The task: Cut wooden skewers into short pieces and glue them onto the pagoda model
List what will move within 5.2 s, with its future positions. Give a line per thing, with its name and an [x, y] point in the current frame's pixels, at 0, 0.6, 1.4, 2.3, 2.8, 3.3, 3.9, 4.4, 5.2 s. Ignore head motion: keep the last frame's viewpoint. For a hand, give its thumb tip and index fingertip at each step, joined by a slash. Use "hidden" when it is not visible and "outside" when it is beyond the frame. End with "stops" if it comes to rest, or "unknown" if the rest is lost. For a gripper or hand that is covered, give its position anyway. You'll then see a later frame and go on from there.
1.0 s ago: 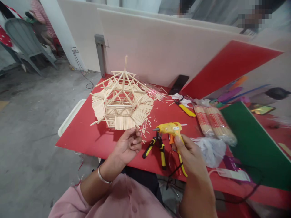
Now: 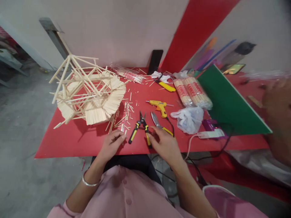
black and yellow wire cutters: [141, 125] [143, 125] [147, 134] [142, 145] [138, 150] [136, 148] [134, 153] [133, 161] [132, 152]
short wooden skewer piece: [126, 133] [120, 138] [137, 143] [129, 135] [128, 135] [127, 135] hidden hidden hidden
left hand: [128, 135]/[128, 141] [122, 141]/[121, 145] [138, 145]/[135, 149] [129, 136]/[128, 141] [128, 136]/[127, 141] [128, 134]/[126, 139] [126, 135]/[126, 142] [127, 141]/[124, 150] [125, 136]/[124, 144]
right hand: [149, 133]/[150, 127] [148, 134]/[146, 128] [157, 137]/[149, 150] [144, 164]/[135, 139] [143, 172]/[129, 141] [135, 165]/[129, 140] [137, 181]/[128, 140] [129, 195]/[125, 173] [130, 173]/[125, 141]

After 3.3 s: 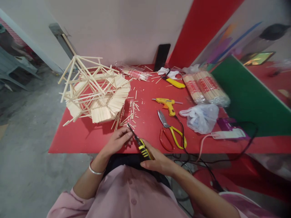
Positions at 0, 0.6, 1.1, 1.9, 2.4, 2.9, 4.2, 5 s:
black and yellow wire cutters: [141, 147] [139, 152] [138, 160] [137, 150] [137, 150] [137, 150] [140, 148] [143, 146]
left hand: [133, 132]/[131, 137] [131, 134]/[131, 141] [132, 140]/[129, 149] [129, 134]/[129, 143] [127, 137]/[129, 144] [128, 137]/[130, 143] [129, 137]/[128, 145] [128, 134]/[128, 144]
right hand: [140, 164]/[134, 139] [141, 180]/[133, 139] [133, 194]/[130, 172] [135, 172]/[129, 140] unknown

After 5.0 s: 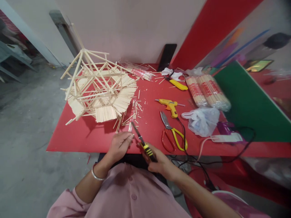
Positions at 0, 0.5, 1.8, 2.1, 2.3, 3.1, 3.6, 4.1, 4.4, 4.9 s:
yellow hot glue gun: [170, 104] [170, 104] [170, 105] [177, 101] [186, 96] [143, 100] [143, 100] [144, 102] [144, 103] [144, 99]
black and yellow wire cutters: [145, 147] [142, 132] [135, 131] stops
short wooden skewer piece: [133, 136] [135, 135] [119, 127] [116, 120] stops
left hand: [133, 135]/[132, 145] [136, 134]/[135, 138] [121, 129]/[121, 129] [117, 124]/[119, 127] [118, 120]/[118, 123] [116, 121]/[118, 126] stops
right hand: [150, 168]/[138, 142] [143, 144]/[148, 128] [169, 112]/[172, 110] unknown

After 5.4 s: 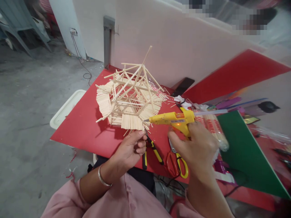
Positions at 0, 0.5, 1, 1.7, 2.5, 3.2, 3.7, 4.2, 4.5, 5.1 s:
yellow hot glue gun: [176, 119] [177, 121] [175, 121] [175, 121] [175, 121] [176, 121] [176, 121] [176, 121] [176, 121] [186, 128]
left hand: [146, 132]/[142, 135] [146, 130]/[141, 134] [146, 133]/[142, 134] [145, 132]/[144, 134] [146, 132]/[143, 134] [145, 132]/[143, 134] [145, 132]/[144, 133] [145, 133]/[144, 134] [146, 133]/[144, 134] [148, 140]/[144, 138]
right hand: [173, 128]/[181, 131] [174, 129]/[182, 133] [173, 130]/[181, 134] [173, 130]/[180, 133] [173, 129]/[181, 135] [173, 130]/[180, 133] [173, 130]/[181, 134] [173, 130]/[180, 133] [172, 129]/[180, 133] [174, 139]/[184, 140]

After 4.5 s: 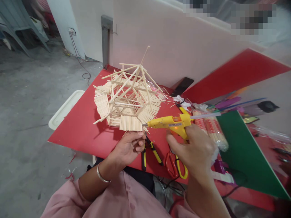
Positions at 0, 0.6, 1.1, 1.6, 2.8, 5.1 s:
yellow hot glue gun: [175, 122] [183, 128] [187, 141] [179, 136] stops
left hand: [144, 134]/[142, 135] [147, 141]/[143, 140] [150, 145]/[142, 151] [138, 146]/[139, 147] [133, 139]/[131, 139] unknown
right hand: [171, 130]/[179, 134] [173, 140]/[183, 141] [184, 152]/[184, 150] [180, 143]/[181, 140] [152, 144]/[149, 143] [149, 129]/[148, 129]

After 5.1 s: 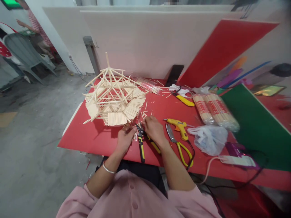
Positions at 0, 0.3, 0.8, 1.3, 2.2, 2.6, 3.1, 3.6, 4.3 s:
scissors with red and yellow handles: [174, 141] [174, 141] [174, 141] [174, 140] [164, 159] [159, 143] [155, 154] [150, 153] [149, 153]
short wooden skewer piece: hidden [143, 135] [137, 137] [143, 141] [145, 143] [144, 143] [141, 139] [138, 138] [139, 140]
right hand: [143, 122]/[143, 123] [146, 136]/[144, 137] [142, 151]/[152, 138] [173, 150]/[178, 143] [150, 155]/[152, 142] [147, 144]/[149, 133] [146, 162]/[151, 146] [145, 159]/[148, 146] [144, 160]/[147, 146]

